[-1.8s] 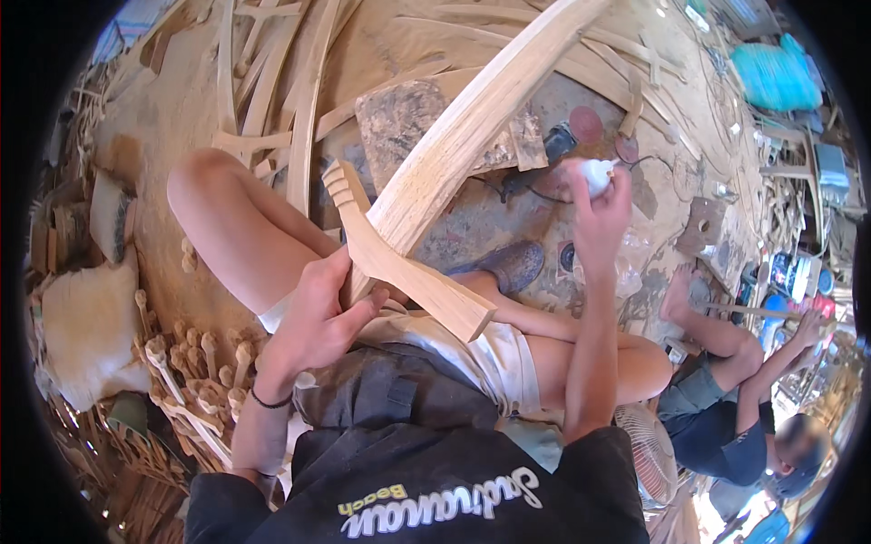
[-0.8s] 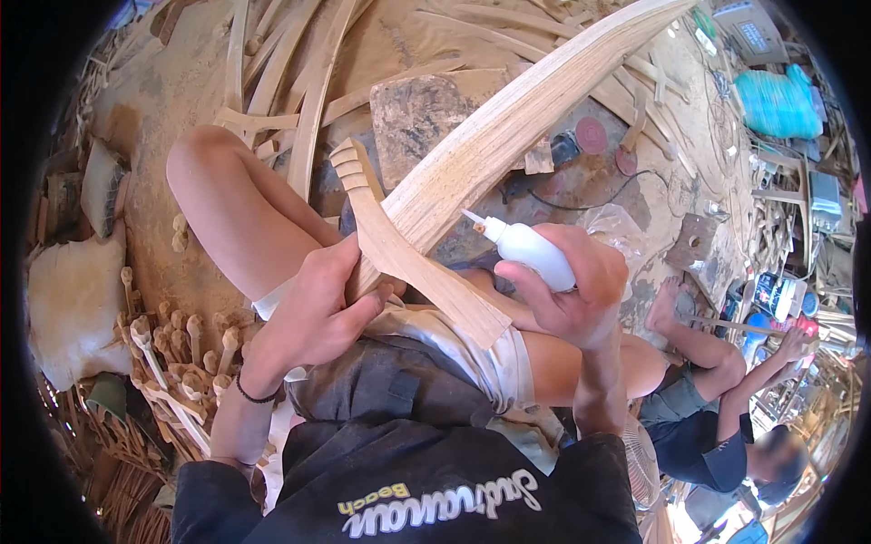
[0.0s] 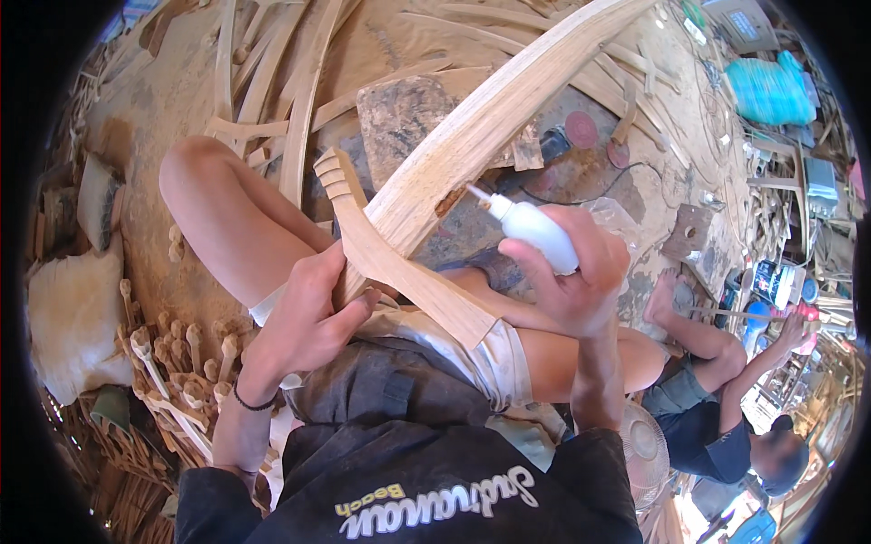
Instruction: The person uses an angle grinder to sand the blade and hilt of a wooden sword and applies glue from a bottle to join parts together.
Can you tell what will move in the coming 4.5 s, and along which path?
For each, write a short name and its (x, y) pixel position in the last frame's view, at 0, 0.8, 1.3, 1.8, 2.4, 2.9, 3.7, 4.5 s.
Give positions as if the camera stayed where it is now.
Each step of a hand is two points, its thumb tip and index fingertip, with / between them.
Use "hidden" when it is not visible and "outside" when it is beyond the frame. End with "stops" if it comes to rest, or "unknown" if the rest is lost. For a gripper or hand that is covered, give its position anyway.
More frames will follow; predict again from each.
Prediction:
wooden sword: (445, 158) (449, 158) (449, 157) (451, 156) (435, 122) (452, 118) (467, 119) (481, 109)
white glue bottle: (535, 233) (572, 212) (538, 237) (567, 218) (587, 194) stops
left hand: (368, 297)/(380, 253) (368, 303)/(380, 250) (369, 301)/(383, 251) (372, 294)/(384, 250) (385, 253)/(382, 237) (389, 246)/(389, 215) (404, 245)/(407, 216) (399, 250)/(408, 204)
right hand: (499, 248)/(529, 215) (519, 225)/(549, 194) (487, 268)/(513, 233) (516, 243)/(538, 207) (560, 196)/(572, 191) (590, 227)/(591, 231) (583, 163)/(590, 145) (522, 193)/(489, 155)

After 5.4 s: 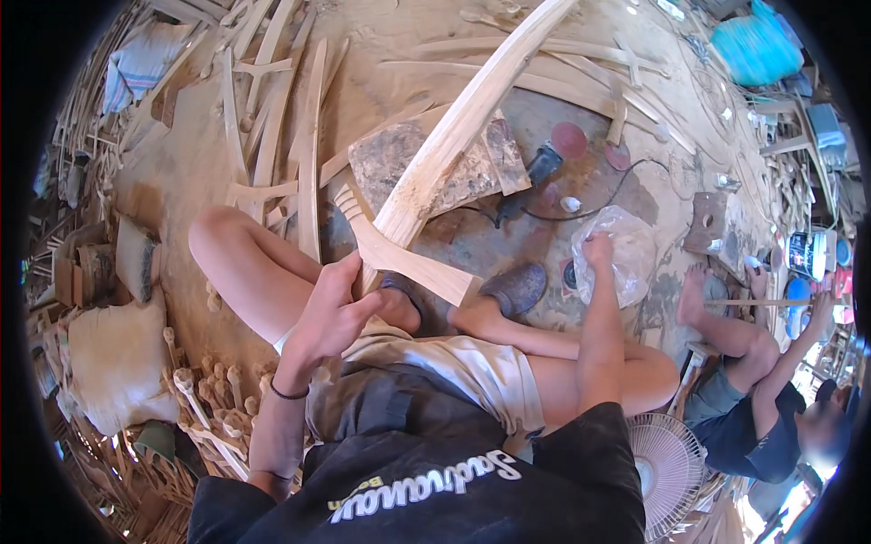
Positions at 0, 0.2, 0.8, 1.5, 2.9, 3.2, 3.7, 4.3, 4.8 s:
wooden sword: (435, 156) (427, 166) (433, 163) (438, 160) (393, 159) (385, 158) (419, 169) (421, 184) (423, 185)
angle grinder: (543, 166) (543, 166) (543, 166) (543, 166) (543, 166) (522, 166) (561, 206) (469, 226) (223, 289)
left hand: (382, 292)/(388, 258) (379, 297)/(385, 266) (389, 309)/(395, 279) (374, 306)/(381, 263) (360, 268)/(351, 260) (364, 248)/(356, 241) (365, 260)/(363, 244) (360, 254)/(348, 239) (354, 254)/(345, 245)
right hand: (587, 241)/(588, 239) (594, 201)/(598, 202) (463, 215)/(469, 147) (451, 275)/(407, 250) (522, 193)/(528, 193) (535, 169)/(534, 178) (606, 194)/(599, 188) (548, 195)/(567, 190) (428, 265)/(434, 206)

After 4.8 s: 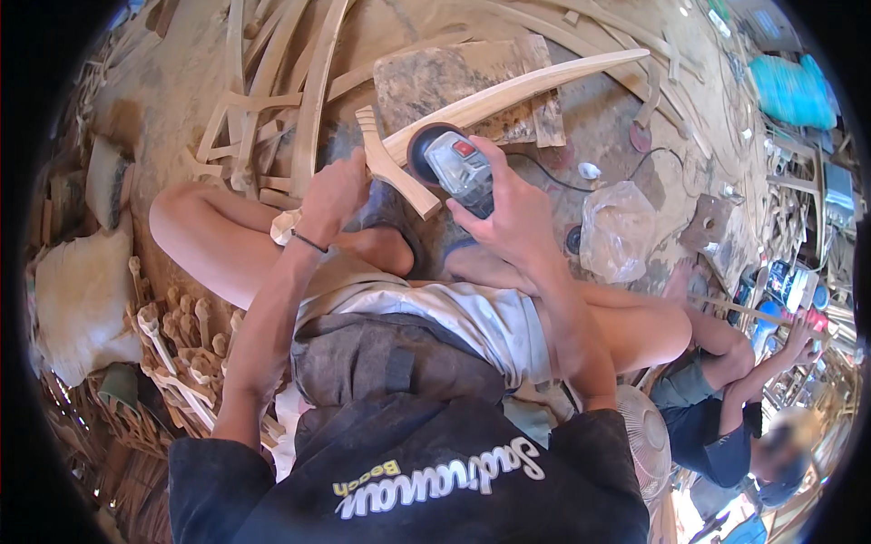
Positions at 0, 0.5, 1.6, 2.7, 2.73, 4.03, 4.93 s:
wooden sword: (456, 117) (457, 118) (453, 120) (445, 122) (447, 123) (437, 126) (453, 108)
angle grinder: (470, 177) (561, 174) (571, 174) (595, 174) (616, 180) (582, 189) (651, 206)
left hand: (364, 179)/(354, 167) (367, 176)/(356, 166) (363, 172)/(357, 164) (373, 184)/(369, 175) (376, 185)/(372, 177) (370, 191)/(374, 184) (357, 190)/(348, 175)
right hand: (460, 204)/(482, 141) (491, 186)/(528, 134) (497, 179)/(530, 131) (503, 178)/(552, 129) (516, 174)/(570, 128) (499, 202)/(534, 149) (629, 184)/(614, 174)

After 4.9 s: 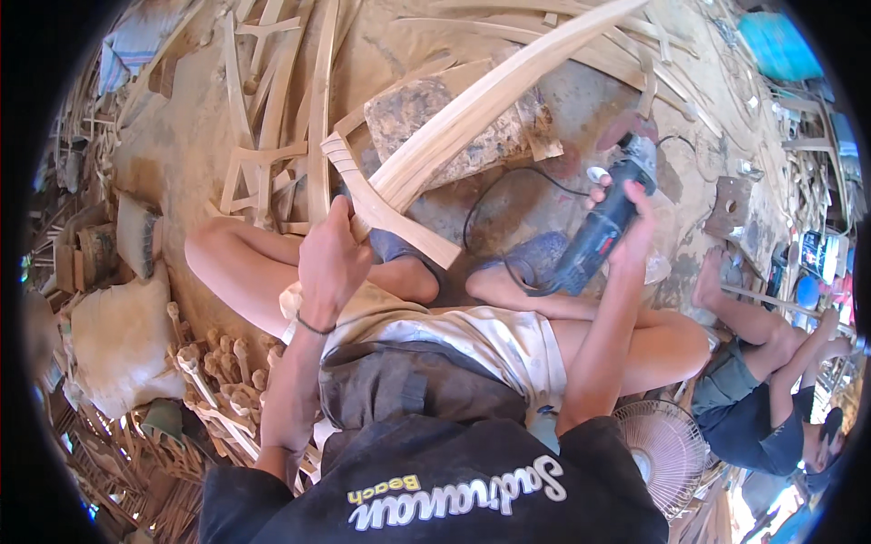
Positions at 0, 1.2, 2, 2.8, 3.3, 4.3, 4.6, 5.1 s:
wooden sword: (438, 139) (416, 10) (559, 33) (505, 84) (509, 88) stops
white glue bottle: (596, 174) (596, 174) (609, 168) (602, 133) (605, 135) (634, 117) (633, 118) (601, 133)
angle grinder: (611, 211) (574, 139) stops
left hand: (360, 231)/(350, 218) (400, 95)/(399, 100) (503, 81)/(501, 116) (458, 167)/(449, 171) (461, 173)/(452, 172) (464, 178)/(453, 178) (465, 175)/(453, 178) (459, 180)/(453, 176)
right hand: (631, 182)/(616, 174) (549, 178)/(549, 200) (601, 164)/(608, 168) (563, 157)/(598, 128) (562, 163)/(598, 133) (593, 144)/(627, 121) (586, 151)/(621, 125) (553, 177)/(581, 141)

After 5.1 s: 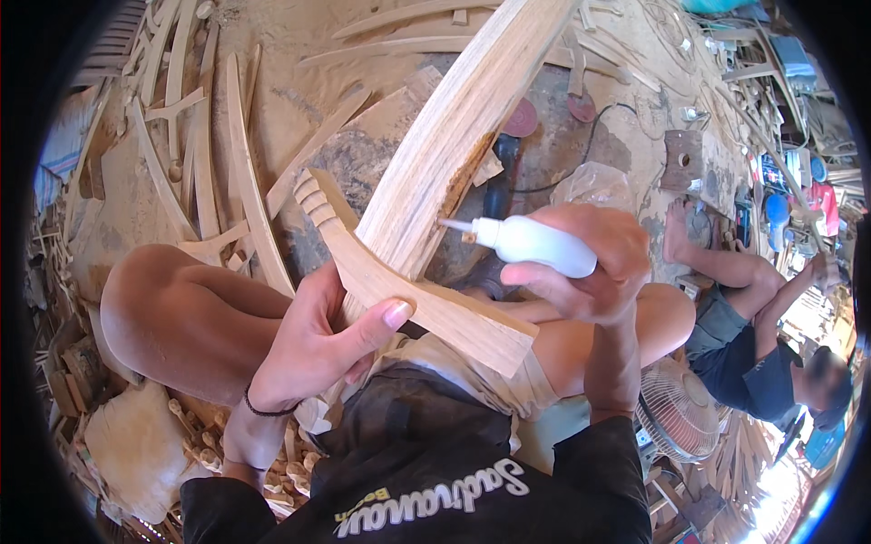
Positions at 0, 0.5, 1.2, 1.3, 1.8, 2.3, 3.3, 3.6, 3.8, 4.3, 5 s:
wooden sword: (430, 163) (424, 163) (357, 100) (357, 91) (410, 110) (411, 108) (388, 106) (391, 98) (400, 99) (406, 90) (408, 103)
white glue bottle: (539, 245) (525, 255) (423, 173) stops
left hand: (403, 305)/(396, 274) (398, 301)/(389, 271) (329, 222)/(341, 240) (326, 216)/(336, 238) (390, 215)/(387, 233) (389, 212)/(388, 223) (379, 207)/(378, 234) (381, 212)/(380, 234) (381, 214)/(383, 235) (393, 219)/(389, 225) (404, 230)/(383, 215)
right hand: (495, 271)/(518, 224) (485, 281)/(503, 239) (461, 170)/(460, 159) (536, 164)/(536, 154) (582, 199)/(591, 200) (580, 188)/(586, 187) (419, 184)/(389, 157) (431, 196)/(397, 150) (451, 161)/(421, 116) (440, 187)/(385, 173) (457, 173)/(402, 149)

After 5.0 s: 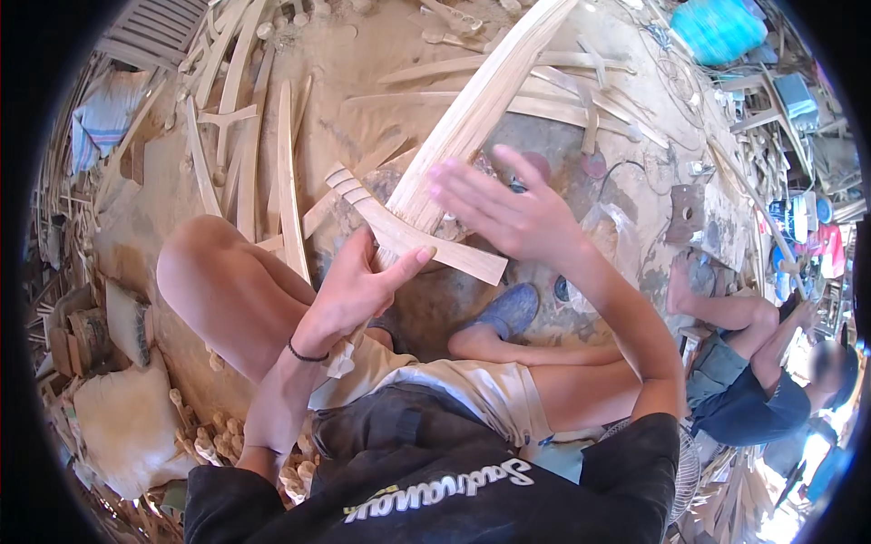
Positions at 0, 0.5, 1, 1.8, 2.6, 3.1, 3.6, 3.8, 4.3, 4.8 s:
wooden sword: (442, 152) (441, 153) (425, 164) (415, 164) (442, 157) (468, 156) (472, 157) (467, 163) (445, 157) (440, 177)
white glue bottle: (448, 213) (448, 213) (448, 213) (448, 213) (448, 213) (448, 213) (448, 213) (448, 213) (448, 213) (495, 190)
left hand: (430, 250)/(413, 240) (425, 249)/(412, 250) (403, 244)/(394, 257) (392, 238)/(398, 255) (408, 232)/(422, 249) (421, 249)/(420, 273) (418, 251)/(420, 274) (422, 251)/(421, 274) (418, 257)/(411, 261) (418, 263)/(417, 260)
right hand: (476, 211)/(436, 187) (495, 213)/(459, 182) (606, 232)/(610, 234) (571, 255)/(577, 249) (605, 223)/(608, 226) (481, 200)/(466, 169) (468, 263)/(445, 216) (503, 204)/(514, 144) (462, 239)/(471, 209) (474, 202)/(486, 180)

